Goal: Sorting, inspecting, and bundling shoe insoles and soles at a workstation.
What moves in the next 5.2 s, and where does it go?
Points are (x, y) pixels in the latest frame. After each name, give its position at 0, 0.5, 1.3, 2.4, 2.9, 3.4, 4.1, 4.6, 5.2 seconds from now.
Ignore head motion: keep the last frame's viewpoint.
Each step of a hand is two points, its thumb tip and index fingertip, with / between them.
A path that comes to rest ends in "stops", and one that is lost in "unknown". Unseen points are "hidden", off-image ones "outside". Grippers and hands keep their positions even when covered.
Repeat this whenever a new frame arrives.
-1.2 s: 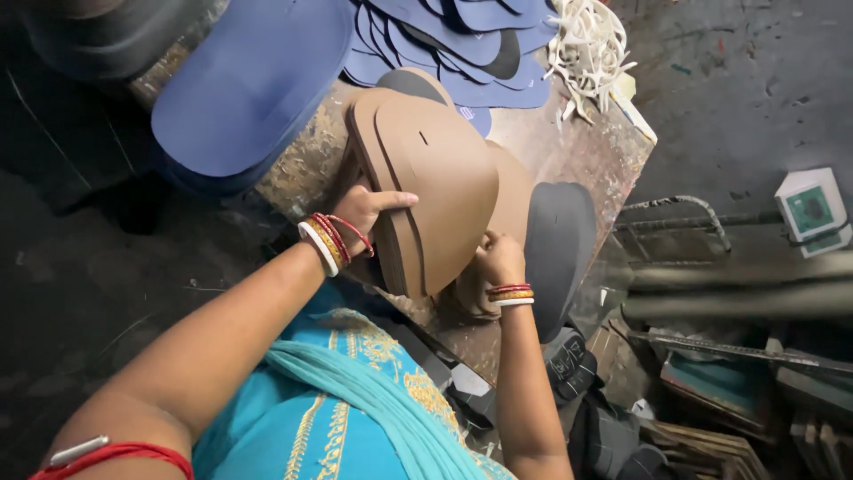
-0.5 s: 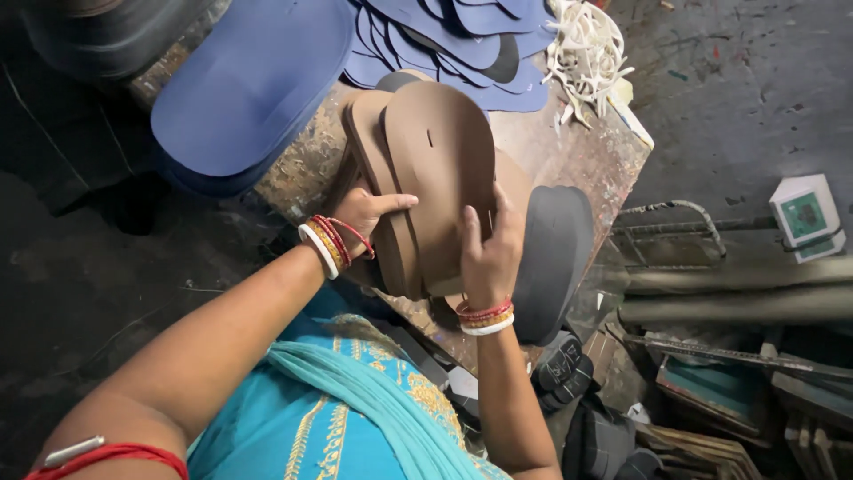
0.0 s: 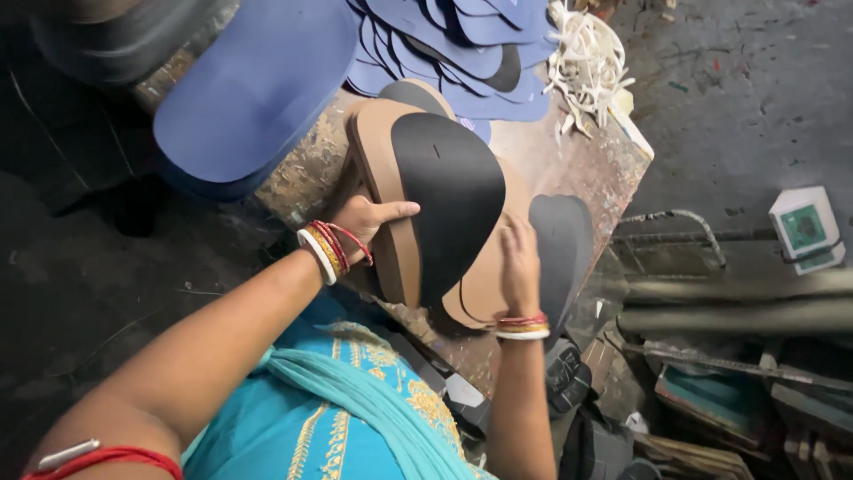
stack of tan and black insoles: (420, 203) (408, 202) (414, 202) (405, 203) (407, 205) (412, 204) (410, 200) (399, 207) (412, 202)
black insole: (448, 203) (547, 274) (558, 270) (558, 270) (558, 270) hidden hidden hidden hidden
tan insole: hidden (426, 202) (494, 246) (496, 243) (496, 243) (496, 243) hidden hidden hidden
black insole: hidden hidden (435, 201) (475, 217) (623, 258) (546, 274) (561, 264) (561, 264) hidden
tan insole: hidden hidden hidden (416, 203) (419, 202) (428, 202) (496, 237) (489, 244) (489, 244)
black insole: hidden hidden hidden hidden hidden hidden (409, 204) (450, 224) (555, 274)
tan insole: hidden hidden hidden hidden hidden hidden hidden (382, 185) (422, 200)
left hand: (412, 207)/(416, 190) (397, 194)/(409, 192) (404, 199)/(412, 191) (406, 203)/(414, 193) (392, 199)/(404, 194) (399, 205)/(410, 191) (402, 202)/(412, 191) (403, 205)/(411, 189) (391, 200)/(402, 195)
right hand: (503, 228)/(513, 213) (580, 272)/(599, 266) (535, 240)/(552, 224) (505, 221)/(503, 202) (677, 241)/(686, 222) (547, 240)/(565, 228) (528, 230)/(543, 218) (502, 220)/(509, 209) (593, 268)/(600, 259)

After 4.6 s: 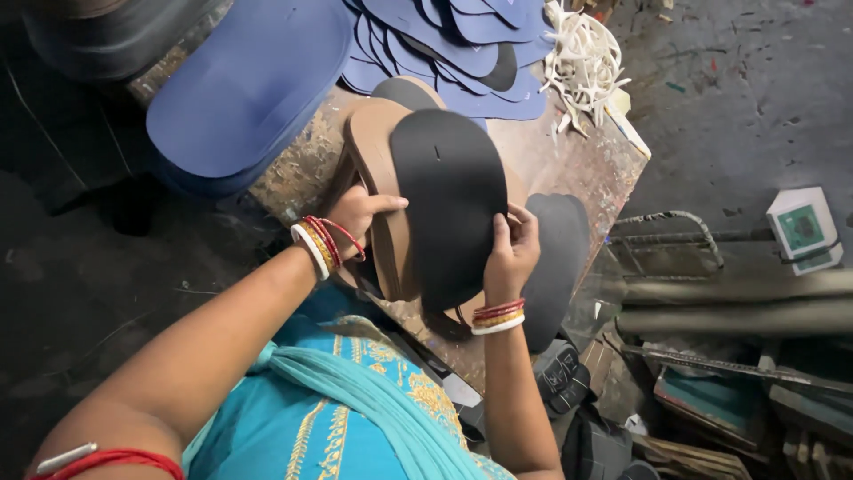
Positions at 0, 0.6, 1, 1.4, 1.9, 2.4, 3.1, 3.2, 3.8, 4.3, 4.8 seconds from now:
stack of tan and black insoles: (397, 203) (409, 198) (409, 198) (387, 207) (409, 197) (404, 195) (388, 212) (382, 213) (416, 193) (437, 202) (441, 216)
black insole: (450, 207) (552, 270) (547, 242) (547, 242) (547, 242) (547, 242) hidden hidden hidden hidden hidden
tan insole: (380, 180) (420, 195) (422, 194) (428, 184) (520, 206) (508, 211) (508, 211) (508, 211) hidden hidden hidden
black insole: hidden hidden hidden hidden (420, 190) (506, 195) (557, 258) (557, 258) (557, 258) (557, 258) hidden
tan insole: hidden hidden hidden hidden hidden (413, 189) (436, 186) (431, 190) (511, 215) stops
black insole: hidden hidden hidden hidden hidden hidden hidden hidden (440, 189) (448, 199) (530, 218)
left hand: (401, 201)/(409, 185) (389, 196)/(399, 191) (400, 200)/(411, 190) (400, 199)/(411, 191) (399, 192)/(411, 190) (388, 193)/(394, 201) (406, 189)/(413, 194) (404, 189)/(411, 199) (413, 192)/(422, 190) (439, 212)/(454, 216) (456, 223)/(469, 225)
right hand: (500, 216)/(506, 205) (590, 265)/(597, 257) (498, 210)/(500, 191) (469, 208)/(493, 181) (553, 224)/(568, 199) (551, 229)/(559, 210) (474, 210)/(493, 185) (478, 215)/(486, 188) (472, 207)/(494, 184) (586, 231)/(582, 228) (570, 254)/(583, 238)

